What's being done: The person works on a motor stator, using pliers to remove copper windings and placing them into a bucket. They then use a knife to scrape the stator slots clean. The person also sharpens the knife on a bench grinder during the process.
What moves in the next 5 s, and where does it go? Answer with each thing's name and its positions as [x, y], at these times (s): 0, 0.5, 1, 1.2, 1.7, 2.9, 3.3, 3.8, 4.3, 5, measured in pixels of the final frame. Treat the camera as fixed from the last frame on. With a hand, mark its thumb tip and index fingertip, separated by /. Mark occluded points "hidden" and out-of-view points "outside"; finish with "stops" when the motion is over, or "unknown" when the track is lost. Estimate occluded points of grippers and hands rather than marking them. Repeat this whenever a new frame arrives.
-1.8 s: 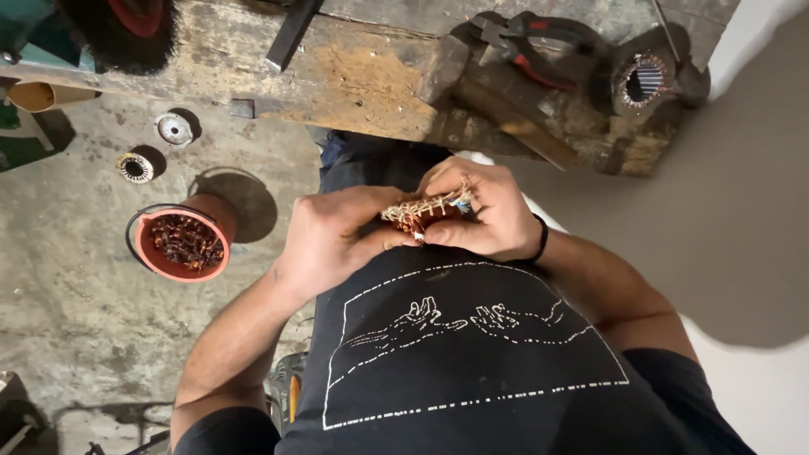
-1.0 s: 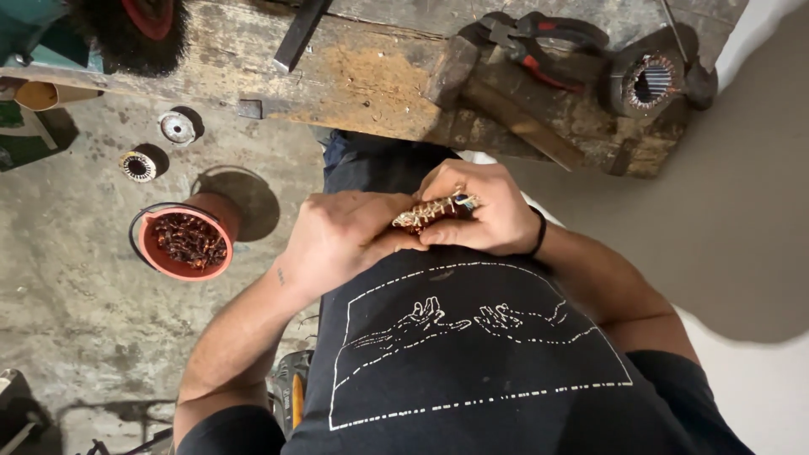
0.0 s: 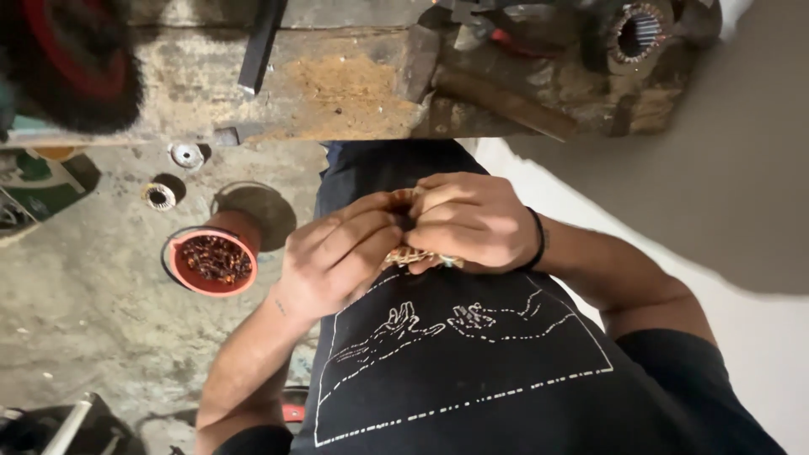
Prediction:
copper winding ring laced with string: [412, 231] [404, 220] [328, 83] [339, 75] [333, 93] [680, 26] [664, 32] [675, 11] [683, 62] [487, 157]
left hand: [395, 249]/[396, 231] [389, 239]/[383, 212] [334, 113]/[337, 93] [347, 111]/[346, 83] [349, 123]/[331, 51] [629, 85]/[707, 3] [636, 70]/outside [569, 84]/[595, 6] [552, 129]/[560, 79] [497, 213]/[491, 108]
right hand: [412, 261]/[415, 230] [407, 261]/[408, 224] [398, 221]/[401, 185] [413, 225]/[421, 191] [543, 121]/[555, 79] [631, 92]/[677, 10] [636, 96]/[666, 29] [686, 39]/outside [637, 97]/outside [494, 204]/[501, 98]

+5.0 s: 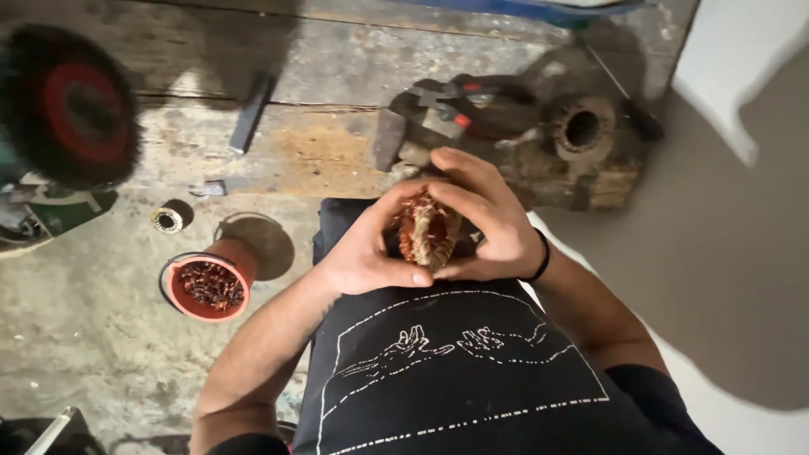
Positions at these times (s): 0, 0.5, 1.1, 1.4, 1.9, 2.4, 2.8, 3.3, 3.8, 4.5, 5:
copper winding ring laced with string: [427, 231] [395, 259] [390, 254] [379, 234] [373, 225] [343, 238] [286, 168] [309, 152] [303, 161] stops
left hand: [430, 283]/[437, 187] [378, 318]/[389, 212] [361, 313]/[405, 221] [380, 290]/[390, 179] [404, 277]/[373, 175] [354, 262]/[334, 179] [318, 199]/[281, 136] [329, 184]/[283, 120] [329, 220]/[274, 179] [356, 275]/[309, 237] [295, 257]/[306, 205]
right hand: [434, 272]/[434, 186] [410, 269]/[426, 200] [421, 253]/[418, 236] [407, 251]/[408, 220] [397, 259]/[400, 227] [390, 261]/[389, 231] [387, 231]/[378, 197] [386, 222]/[378, 188] [417, 224]/[403, 192] [413, 256]/[390, 230] [358, 254]/[363, 220]

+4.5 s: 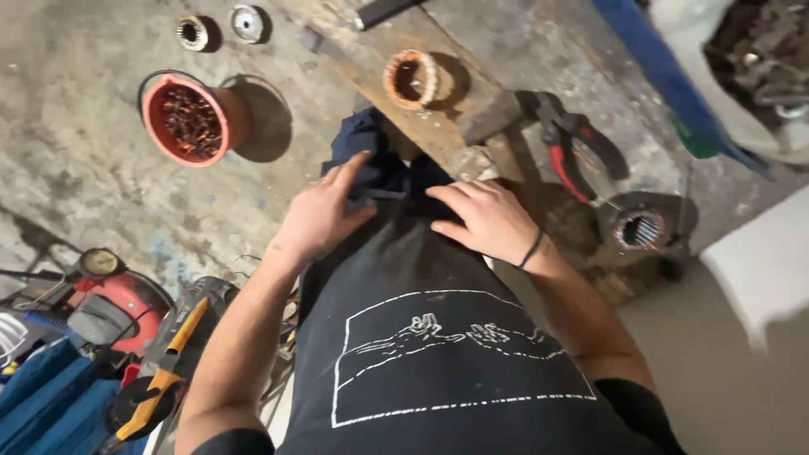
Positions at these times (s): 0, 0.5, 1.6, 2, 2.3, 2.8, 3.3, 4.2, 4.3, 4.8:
left hand: [370, 207]/[356, 144] [330, 152]/[375, 115] [172, 300]/[210, 303] [188, 332]/[223, 336] [285, 250]/[310, 245] [373, 231]/[383, 219] [384, 261]/[390, 251] [364, 285]/[373, 278] [352, 291]/[364, 284] [374, 310]/[379, 308]
right hand: [434, 226]/[431, 192] [387, 191]/[412, 166] [142, 308]/[173, 310] [111, 391]/[128, 404] [122, 350]/[162, 363] [210, 378]/[237, 387] [238, 349]/[250, 349] [229, 317]/[235, 310] [231, 296]/[228, 291] [322, 279]/[321, 268]

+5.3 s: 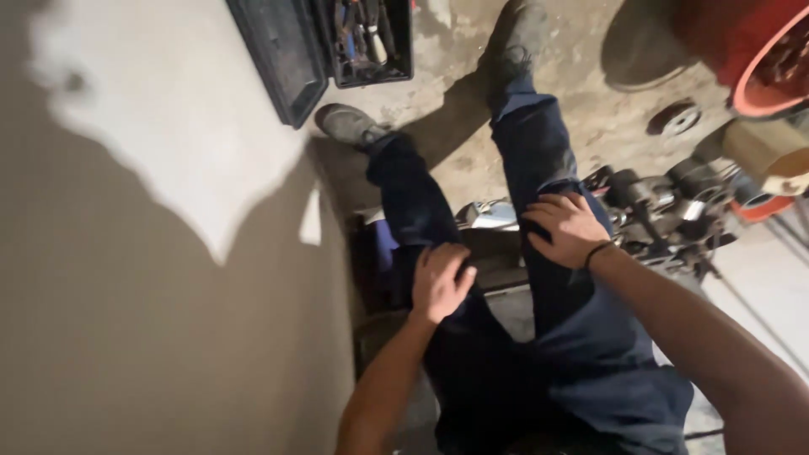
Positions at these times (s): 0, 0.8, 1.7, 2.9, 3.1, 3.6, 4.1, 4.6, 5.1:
left hand: [468, 265]/[459, 247] [439, 263]/[426, 245] [380, 49]/[355, 41] outside outside outside outside outside outside
right hand: [535, 239]/[530, 217] [534, 233]/[526, 217] [557, 218]/[545, 204] [667, 446]/[625, 365] unknown

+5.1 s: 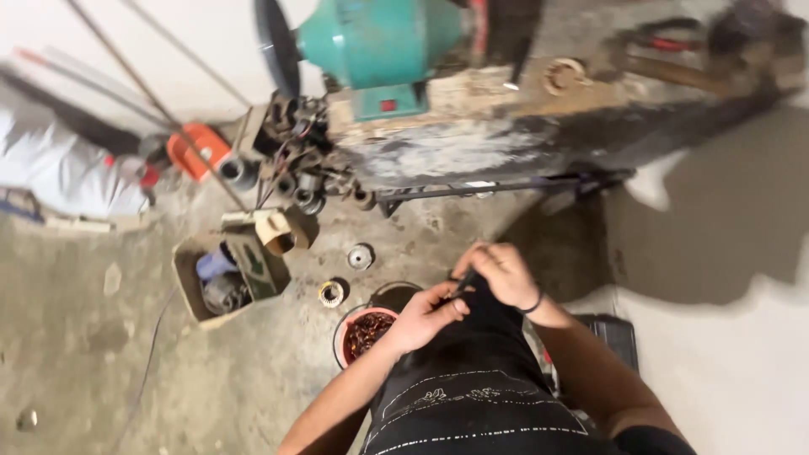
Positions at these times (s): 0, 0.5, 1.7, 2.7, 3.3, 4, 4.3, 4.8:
black-handled knife: [463, 283] [373, 202] [293, 171] [249, 109] [264, 100] [270, 99] [256, 100] [235, 100]
left hand: [463, 309]/[470, 296] [376, 207]/[391, 213] [263, 190]/[265, 166] [228, 107]/[225, 111] [243, 94]/[235, 97] [251, 97]/[248, 101] [234, 97]/[227, 98] [211, 101]/[209, 103]
right hand: [483, 247]/[471, 262] [388, 115]/[397, 113] [309, 170]/[309, 183] [263, 115]/[253, 129] [278, 116]/[269, 122] [284, 116]/[275, 118] [267, 119]/[260, 121] [244, 115]/[237, 120]

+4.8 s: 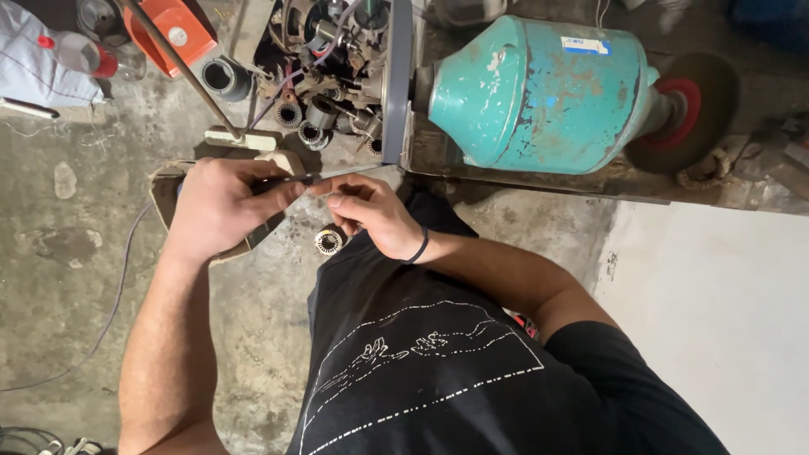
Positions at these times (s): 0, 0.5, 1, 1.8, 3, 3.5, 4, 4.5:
black-handled knife: [322, 176] [323, 174] [355, 170] [367, 166] [314, 221] [421, 205] [444, 183] [442, 178]
left hand: [296, 190]/[286, 179] [303, 187]/[295, 174] [337, 179]/[321, 171] [348, 175]/[337, 171] [309, 242]/[309, 228] [396, 232]/[393, 203] [393, 215]/[406, 176] [382, 212]/[400, 171]
right hand: [332, 200]/[318, 195] [338, 198]/[322, 192] [368, 193]/[351, 184] [378, 188]/[362, 181] [306, 251]/[294, 223] [425, 215]/[429, 201] [458, 196]/[460, 177] [451, 191]/[454, 171]

